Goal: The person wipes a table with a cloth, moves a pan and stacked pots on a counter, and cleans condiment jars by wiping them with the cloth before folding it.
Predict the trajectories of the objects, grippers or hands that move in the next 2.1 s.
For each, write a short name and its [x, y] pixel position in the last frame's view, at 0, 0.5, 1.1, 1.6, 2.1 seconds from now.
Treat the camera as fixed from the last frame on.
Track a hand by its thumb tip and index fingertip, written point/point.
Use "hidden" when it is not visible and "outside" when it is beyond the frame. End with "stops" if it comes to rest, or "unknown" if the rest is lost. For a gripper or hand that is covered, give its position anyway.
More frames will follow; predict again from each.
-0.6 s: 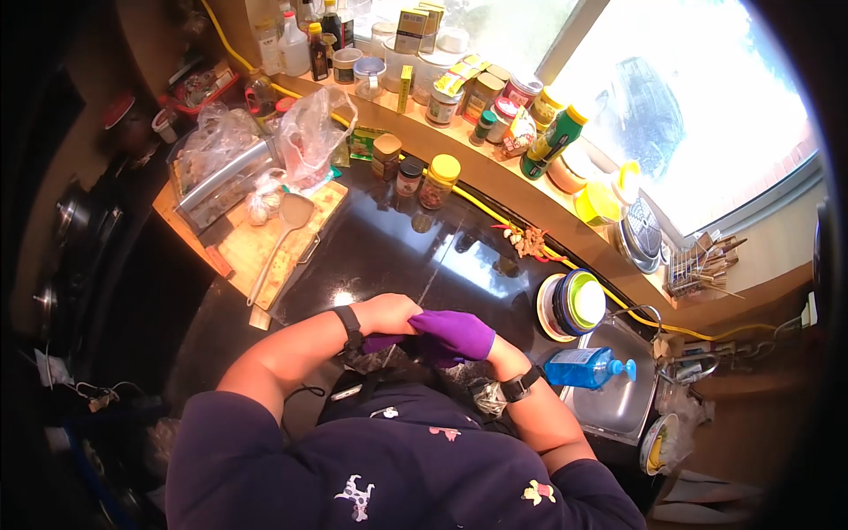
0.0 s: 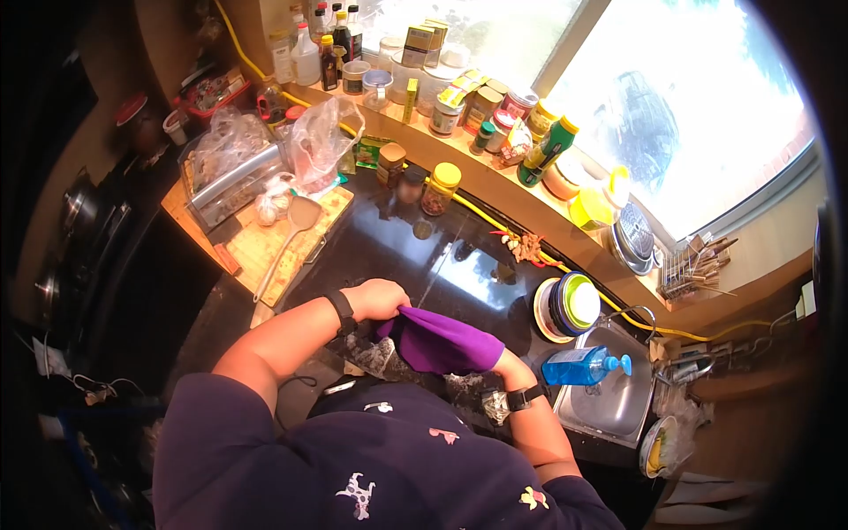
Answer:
purple cloth: [440, 342] [373, 316] [377, 318] [415, 354] [469, 399]
left hand: [394, 313]/[404, 312] [340, 303]/[335, 301] [363, 302]/[344, 315] [405, 341]/[374, 347] [464, 392]/[435, 400]
right hand: [449, 347]/[435, 323] [405, 329]/[399, 325] [406, 341]/[398, 343] [439, 376]/[433, 371] [494, 415]/[487, 411]

